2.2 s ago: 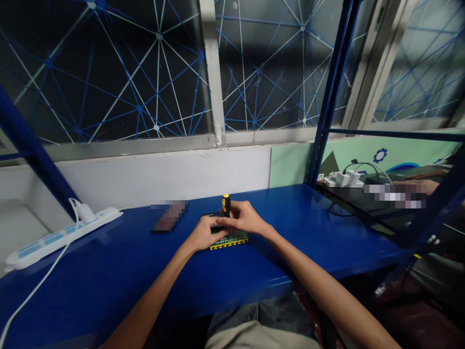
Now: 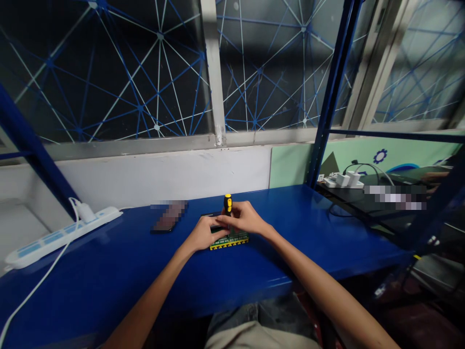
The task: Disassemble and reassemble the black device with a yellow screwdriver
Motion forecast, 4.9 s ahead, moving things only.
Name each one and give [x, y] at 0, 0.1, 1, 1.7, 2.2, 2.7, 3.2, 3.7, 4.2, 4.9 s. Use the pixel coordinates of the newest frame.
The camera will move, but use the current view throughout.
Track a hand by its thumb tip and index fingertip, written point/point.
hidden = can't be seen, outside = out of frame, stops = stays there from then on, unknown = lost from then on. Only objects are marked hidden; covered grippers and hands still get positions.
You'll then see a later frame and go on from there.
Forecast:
yellow and black screwdriver: [228, 207] [228, 207] [228, 206] [228, 204] [232, 199] [270, 175] [267, 176] [211, 193] [210, 200] [210, 201]
left hand: [230, 231]/[232, 231] [230, 230]/[230, 231] [230, 233]/[232, 233] [231, 232]/[230, 233] [229, 232]/[230, 231] [249, 225]/[251, 225] [250, 222]/[251, 221] [214, 222]/[217, 223] stops
right hand: [219, 218]/[224, 220] [219, 218]/[224, 220] [220, 218]/[225, 220] [221, 215]/[223, 215] [224, 207]/[227, 209] [260, 174]/[262, 183] [258, 177]/[262, 187] [203, 202]/[214, 206] [202, 208]/[213, 212] [205, 209]/[213, 213]

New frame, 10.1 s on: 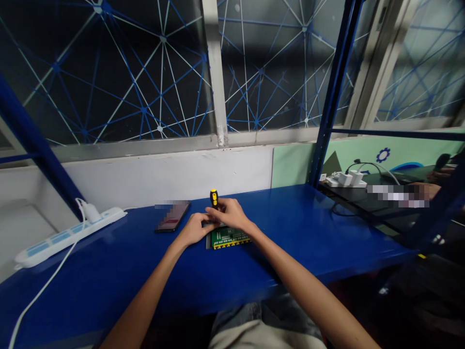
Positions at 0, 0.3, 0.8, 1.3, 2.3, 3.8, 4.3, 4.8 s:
yellow and black screwdriver: [214, 202] [214, 202] [215, 202] [215, 202] [215, 200] [216, 200] [231, 186] [276, 199]
left hand: [218, 225]/[222, 225] [219, 225]/[221, 225] [218, 224]/[220, 225] [218, 225]/[219, 225] [218, 225]/[219, 225] [218, 224]/[220, 223] [219, 224]/[220, 223] [243, 222]/[244, 223]
right hand: [207, 209]/[217, 215] [208, 210]/[217, 215] [208, 210]/[216, 214] [208, 210]/[216, 214] [209, 208]/[217, 214] [210, 207]/[218, 212] [224, 190]/[230, 199] [272, 201]/[279, 208]

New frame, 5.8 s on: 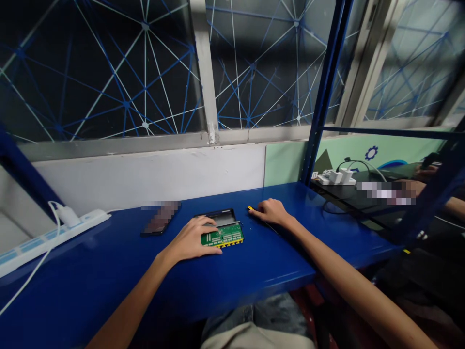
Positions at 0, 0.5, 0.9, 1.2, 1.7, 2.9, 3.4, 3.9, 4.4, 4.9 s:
green circuit board with yellow ports: [222, 237] [224, 236] [219, 227] [219, 222] [220, 214] [222, 212] [220, 211] stops
left hand: [221, 253]/[221, 233] [222, 250]/[220, 229] [220, 237]/[218, 219] [218, 231]/[216, 213] [217, 226]/[206, 203] [211, 218]/[210, 213] [206, 209]/[204, 231] [208, 210]/[202, 237] [207, 212]/[201, 234] [207, 210]/[205, 231]
right hand: [251, 212]/[262, 216] [247, 206]/[258, 212] [228, 222]/[239, 212] [230, 230]/[231, 209] [233, 224]/[235, 202] [236, 212]/[237, 203] [237, 212]/[237, 215] [235, 211]/[240, 219] [236, 210]/[243, 221] [238, 208]/[245, 221]

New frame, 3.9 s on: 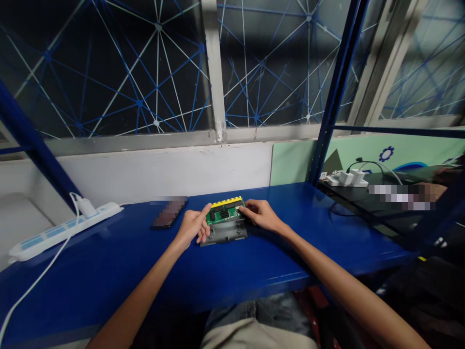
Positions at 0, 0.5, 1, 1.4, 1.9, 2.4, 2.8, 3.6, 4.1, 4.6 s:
green circuit board with yellow ports: [225, 209] [224, 211] [225, 210] [226, 210] [226, 207] [224, 205] [224, 206] [224, 215] [225, 224] [226, 230]
left hand: [214, 206]/[208, 231] [214, 207]/[207, 228] [213, 206]/[211, 226] [216, 208]/[210, 232] [215, 207]/[211, 229] [213, 205]/[208, 219] [212, 204]/[211, 214] [212, 224]/[215, 211] [212, 239]/[216, 219] [213, 247]/[218, 224]
right hand: [241, 208]/[246, 216] [241, 207]/[248, 218] [243, 205]/[250, 218] [244, 205]/[251, 216] [246, 201]/[252, 212] [244, 205]/[245, 210] [242, 209]/[247, 214] [238, 220]/[238, 210] [239, 232]/[236, 214] [239, 241]/[237, 219]

